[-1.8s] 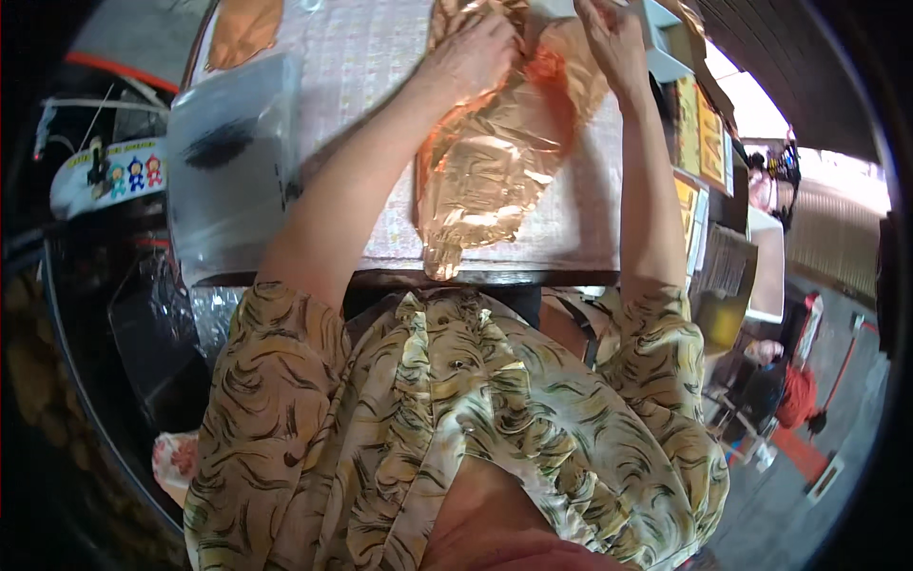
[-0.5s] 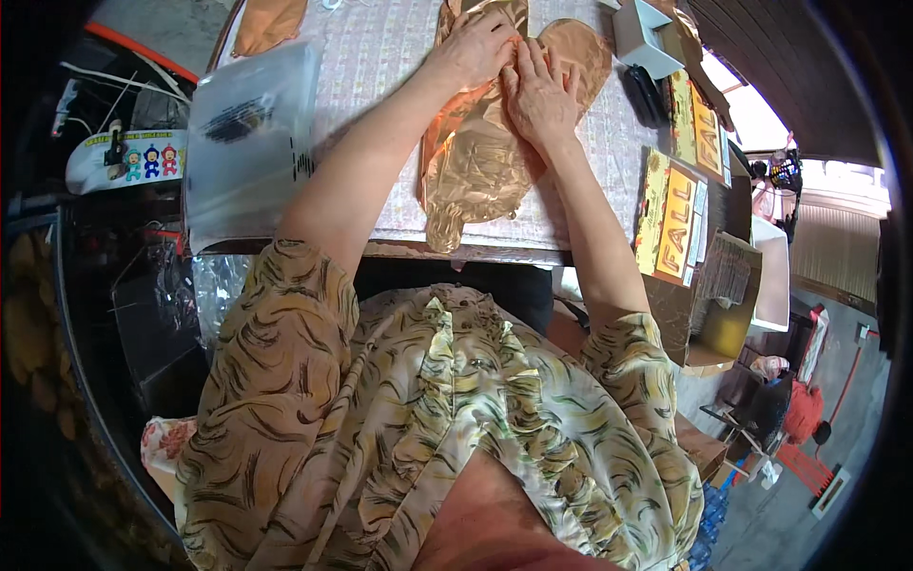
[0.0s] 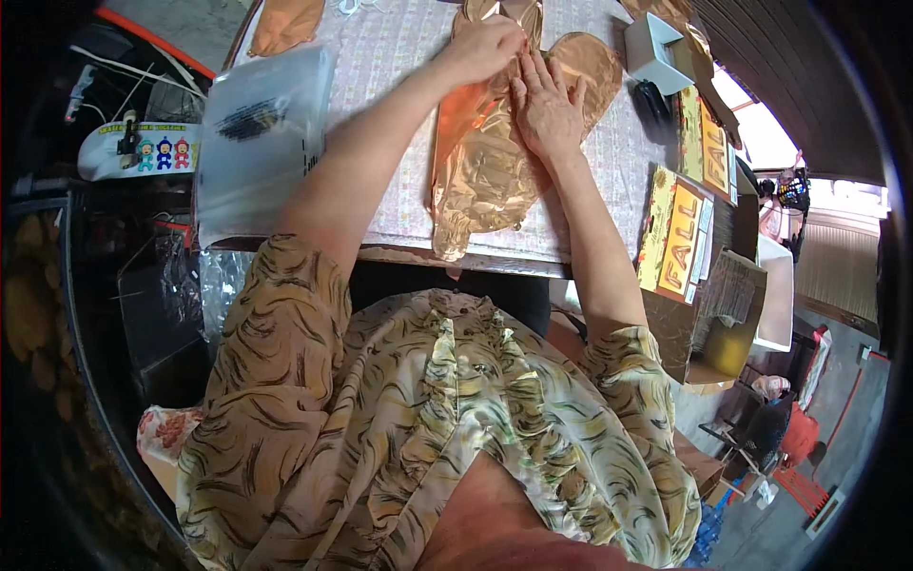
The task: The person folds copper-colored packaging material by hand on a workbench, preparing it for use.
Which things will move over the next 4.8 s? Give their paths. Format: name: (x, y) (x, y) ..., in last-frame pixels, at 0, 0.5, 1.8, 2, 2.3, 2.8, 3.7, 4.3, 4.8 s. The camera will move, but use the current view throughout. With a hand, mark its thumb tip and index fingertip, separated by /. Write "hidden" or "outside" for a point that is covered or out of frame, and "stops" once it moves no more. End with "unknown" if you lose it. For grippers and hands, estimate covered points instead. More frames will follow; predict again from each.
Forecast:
left hand: (518, 35)/(521, 30) (481, 87)/(491, 48) (502, 59)/(522, 35) (504, 60)/(519, 40) (505, 58)/(517, 38) (513, 59)/(520, 44) (509, 58)/(511, 51) (525, 77)/(523, 39) (524, 79)/(525, 40)
right hand: (511, 82)/(525, 52) (510, 78)/(522, 48) (502, 79)/(514, 48) (504, 81)/(518, 49) (509, 80)/(519, 48) (493, 133)/(465, 98) (461, 183)/(447, 155) (448, 205)/(431, 177) (440, 206)/(418, 161)

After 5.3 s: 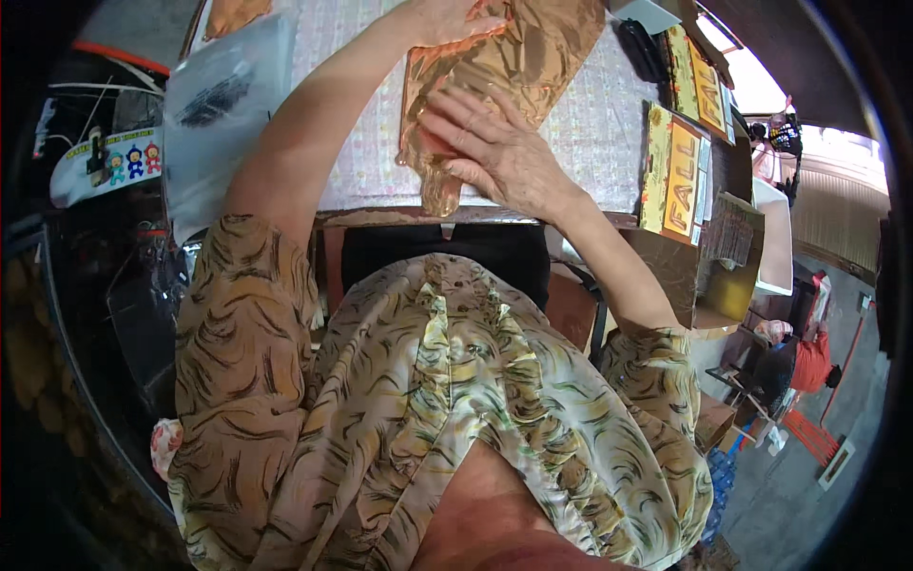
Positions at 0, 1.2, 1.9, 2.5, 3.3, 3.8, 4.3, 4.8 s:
copper foil balloon: (482, 79) (477, 80) (469, 86) (466, 85) (449, 80) (462, 83) (456, 82) (455, 76)
left hand: (500, 27)/outside (497, 27)/outside (475, 27)/outside (467, 19)/outside outside outside outside outside
right hand: (445, 178)/(421, 130) outside (499, 23)/(520, 0) (482, 16)/outside (462, 23)/outside (457, 28)/outside (455, 28)/outside unknown

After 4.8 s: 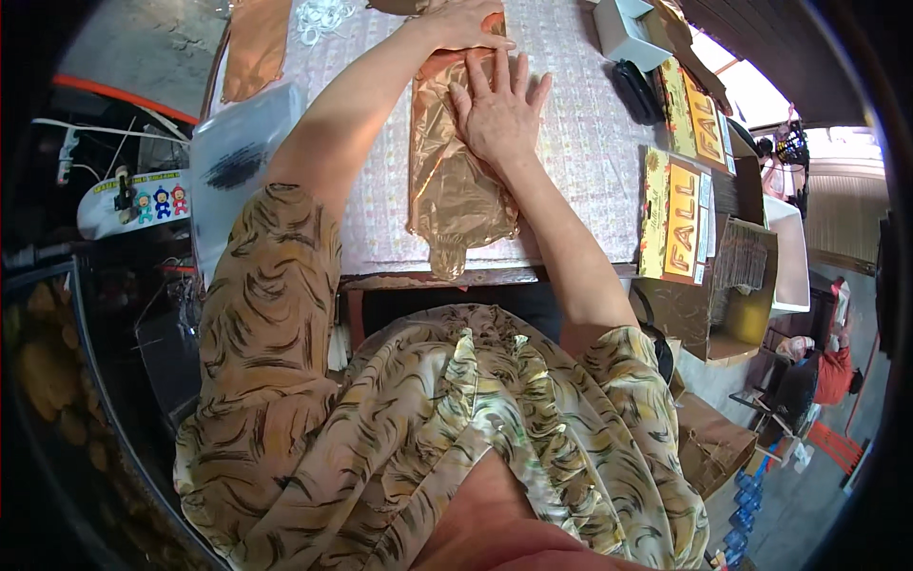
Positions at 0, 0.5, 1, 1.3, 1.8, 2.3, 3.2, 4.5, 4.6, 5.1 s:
left hand: (506, 50)/(498, 10) (508, 49)/(501, 7) (508, 50)/(499, 7) (490, 3)/outside (433, 24)/(399, 31) (413, 7)/(415, 11) (429, 13)/outside (507, 64)/(503, 18) (509, 65)/(504, 18) (477, 10)/outside

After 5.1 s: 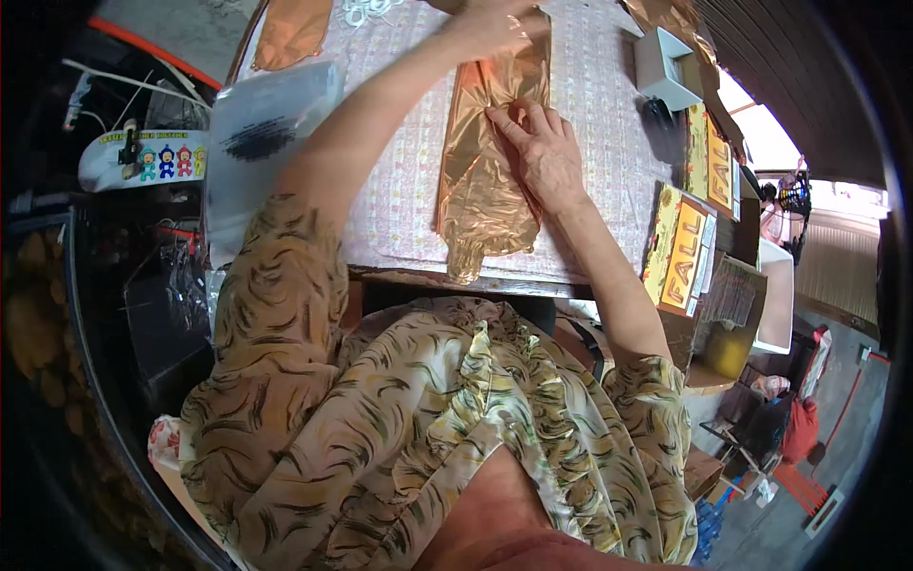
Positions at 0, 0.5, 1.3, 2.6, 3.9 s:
copper foil balloon: (494, 140) (492, 139) (495, 153) (499, 149) (523, 89)
left hand: (536, 28)/(534, 5) (485, 20)/(469, 25) (540, 78)/(550, 41) (515, 49)/(528, 32) (505, 78)/(517, 73)
right hand: (498, 149)/(497, 109) (518, 142)/(492, 111) (513, 148)/(494, 117) (555, 137)/(537, 109) (554, 108)/(557, 98)

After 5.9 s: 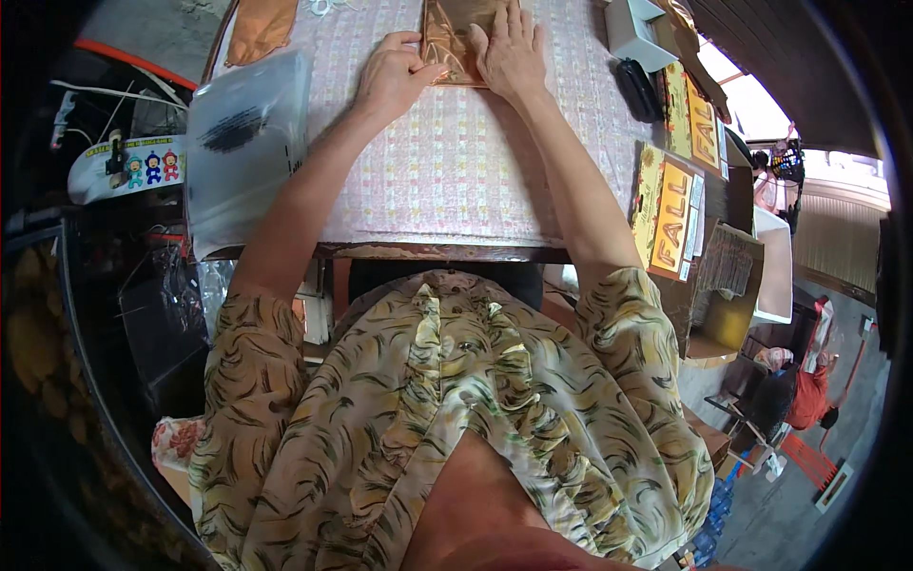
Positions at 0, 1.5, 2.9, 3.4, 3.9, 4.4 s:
copper foil balloon: (464, 40) (479, 40) (469, 130) (483, 131) (493, 125) (494, 122)
left hand: (445, 70)/(422, 75) (472, 93)/(458, 20) (477, 87)/(503, 63) (489, 101)/(513, 72) (441, 53)/(445, 43) (457, 38)/(448, 40)
right hand: (470, 29)/(505, 2) (508, 21)/(516, 2) (510, 169)/(510, 151) (531, 135)/(540, 97) (495, 103)/(525, 66) (497, 103)/(529, 66)

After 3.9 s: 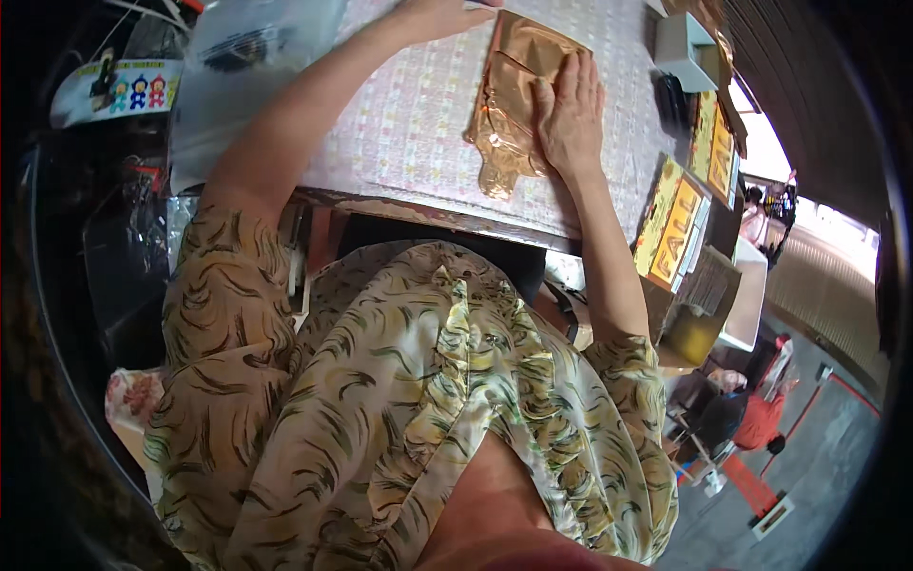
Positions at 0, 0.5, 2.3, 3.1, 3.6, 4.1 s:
left hand: (493, 15)/(498, 7) (515, 5)/(502, 5) (469, 82)/(511, 81) (483, 89)/(509, 79) (486, 92)/(499, 78) (473, 89)/(494, 79)
right hand: (537, 79)/(575, 52) (538, 80)/(578, 53) (594, 89)/(602, 74) (588, 135)/(572, 115) (576, 128)/(578, 104) (577, 128)/(576, 115)

